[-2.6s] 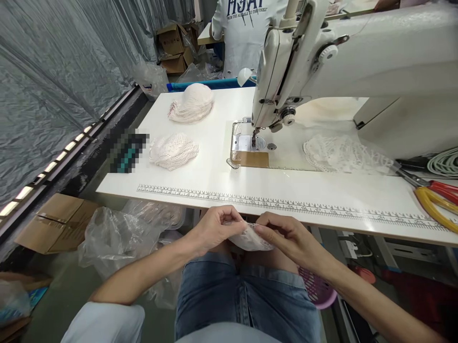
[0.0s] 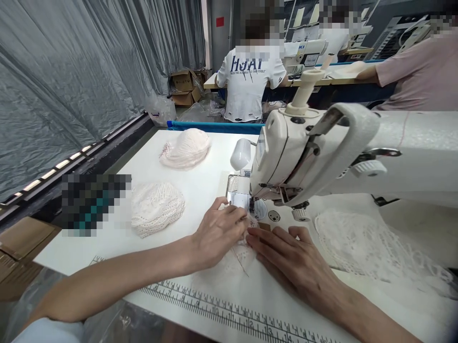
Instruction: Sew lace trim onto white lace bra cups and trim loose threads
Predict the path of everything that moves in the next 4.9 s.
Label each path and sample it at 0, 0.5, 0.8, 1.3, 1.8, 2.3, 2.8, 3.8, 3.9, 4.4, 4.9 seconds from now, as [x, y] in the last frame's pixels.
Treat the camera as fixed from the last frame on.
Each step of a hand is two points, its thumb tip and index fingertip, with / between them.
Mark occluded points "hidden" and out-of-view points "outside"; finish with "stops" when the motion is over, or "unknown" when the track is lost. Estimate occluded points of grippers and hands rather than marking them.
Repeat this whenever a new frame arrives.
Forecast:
white lace bra cup: [238, 248] [236, 231] [234, 222] [233, 216] [239, 196] [238, 193] [224, 195] [186, 289] [179, 316] outside outside
left hand: [243, 226]/[250, 226] [241, 213]/[246, 215] [235, 212]/[246, 206] [237, 214]/[246, 203] [243, 219]/[249, 223] [245, 221]/[244, 224] [247, 231]/[244, 218] outside/[196, 333] outside outside outside
right hand: [266, 247]/[248, 238] [260, 247]/[250, 230] [256, 255]/[249, 232] [250, 261]/[245, 231] [253, 259]/[247, 233] [252, 254]/[248, 228] [258, 252]/[249, 231] outside/[197, 329] outside outside outside

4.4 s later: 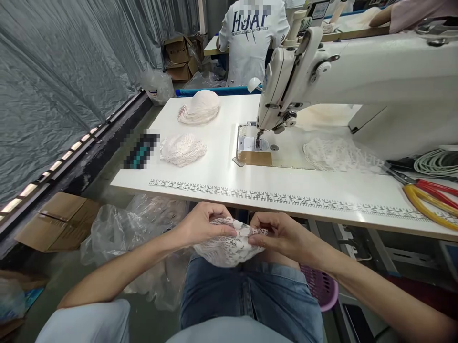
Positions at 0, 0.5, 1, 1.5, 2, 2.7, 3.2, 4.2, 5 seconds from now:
white lace bra cup: [229, 245] [238, 220] [229, 216] [231, 160] [245, 152] [233, 142] [233, 142] [228, 144] [231, 145]
left hand: [240, 233]/[233, 229] [238, 217]/[236, 210] [231, 192]/[230, 199] [250, 147]/[243, 150] [256, 137]/[255, 142] [251, 152]/[258, 151] [253, 154]/[260, 152] [249, 159]/[257, 160] [253, 156]/[260, 158]
right hand: [247, 239]/[251, 239] [249, 224]/[246, 215] [247, 210]/[255, 213] [274, 155]/[262, 152] [274, 151]/[261, 155] [277, 154]/[264, 157] [276, 155]/[264, 159] [267, 145]/[253, 137] [270, 150]/[257, 139]

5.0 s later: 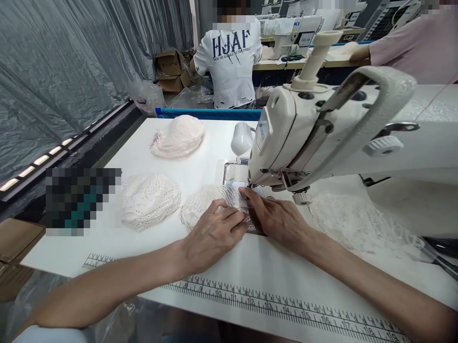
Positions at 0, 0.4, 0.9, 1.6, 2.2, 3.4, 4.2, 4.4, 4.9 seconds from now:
white lace bra cup: [209, 204] [210, 199] [212, 185] [215, 182] [216, 178] [150, 199] stops
white lace bra cup: hidden hidden hidden hidden hidden hidden [252, 289] [253, 300] [256, 250]
left hand: [240, 225]/[250, 225] [240, 218]/[250, 217] [238, 205]/[249, 201] [243, 203]/[250, 202] [242, 198]/[247, 201] [340, 284]/[366, 286] [243, 264]/[245, 234] [261, 274]/[251, 255] [242, 224]/[246, 217]
right hand: [264, 208]/[246, 190] [272, 233]/[252, 222] [273, 222]/[251, 207] [271, 225]/[253, 213] [267, 223]/[252, 212] unknown

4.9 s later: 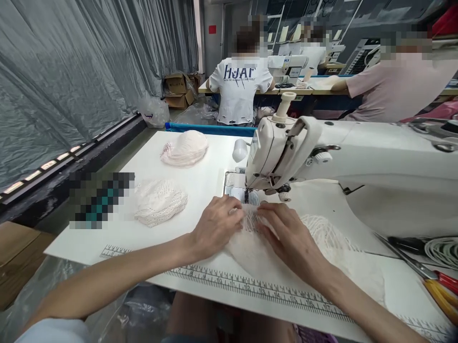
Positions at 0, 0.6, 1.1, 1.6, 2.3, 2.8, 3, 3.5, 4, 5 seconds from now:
white lace bra cup: [252, 243] [248, 217] [250, 207] [251, 208] [249, 204] [249, 203] [249, 203] [247, 204] [241, 186] [242, 186]
left hand: [240, 222]/[244, 216] [243, 205]/[238, 202] [242, 215]/[238, 219] [239, 207]/[244, 212] [240, 216]/[239, 224] [238, 217]/[241, 224] [239, 218]/[239, 224] [241, 220]/[247, 219] [244, 208]/[249, 204] [235, 199]/[241, 199]
right hand: [260, 221]/[254, 214] [257, 207]/[253, 197] [251, 225]/[252, 220] [260, 216]/[254, 217] [261, 226]/[251, 228] [261, 226]/[247, 225] [260, 226]/[247, 225] [254, 230]/[247, 224] [253, 222]/[250, 201] [257, 215]/[255, 201]

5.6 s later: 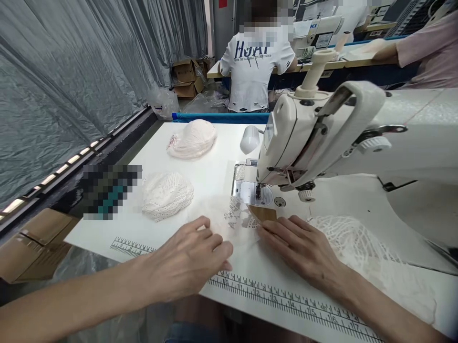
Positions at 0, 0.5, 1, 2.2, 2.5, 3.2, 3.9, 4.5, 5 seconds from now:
white lace bra cup: [228, 221] [224, 235] [222, 233] [226, 235] [226, 235] [230, 230] [229, 185] [229, 181] [230, 177]
left hand: [221, 247]/[223, 256] [250, 209]/[251, 215] [255, 212]/[249, 214] [245, 200]/[243, 207] [244, 201]/[243, 206] [244, 206]/[250, 209] [249, 189]/[253, 194] [250, 209]/[253, 213] [249, 205]/[254, 207]
right hand: [273, 233]/[260, 233] [282, 237]/[267, 243] [284, 235]/[268, 245] [273, 227]/[263, 224] [272, 227]/[262, 224] [271, 229]/[261, 226] [262, 223]/[258, 209] [266, 229]/[260, 218] [266, 224]/[259, 211]

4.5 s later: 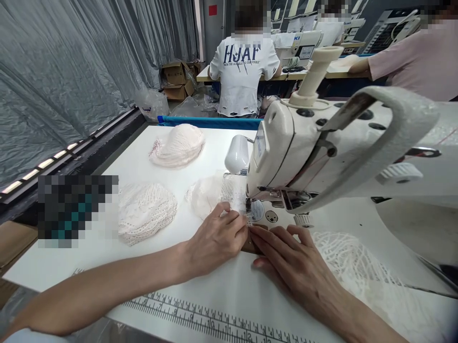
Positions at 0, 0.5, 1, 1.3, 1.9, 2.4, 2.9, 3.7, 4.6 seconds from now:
white lace bra cup: [216, 195] [217, 190] [222, 198] [223, 225] [216, 242] outside outside outside outside
right hand: [256, 254]/[249, 239] [256, 247]/[248, 230] [264, 244]/[255, 226] [265, 254]/[256, 242] [214, 302]/[221, 272] [220, 275]/[222, 254] [226, 293]/[228, 274] outside outside

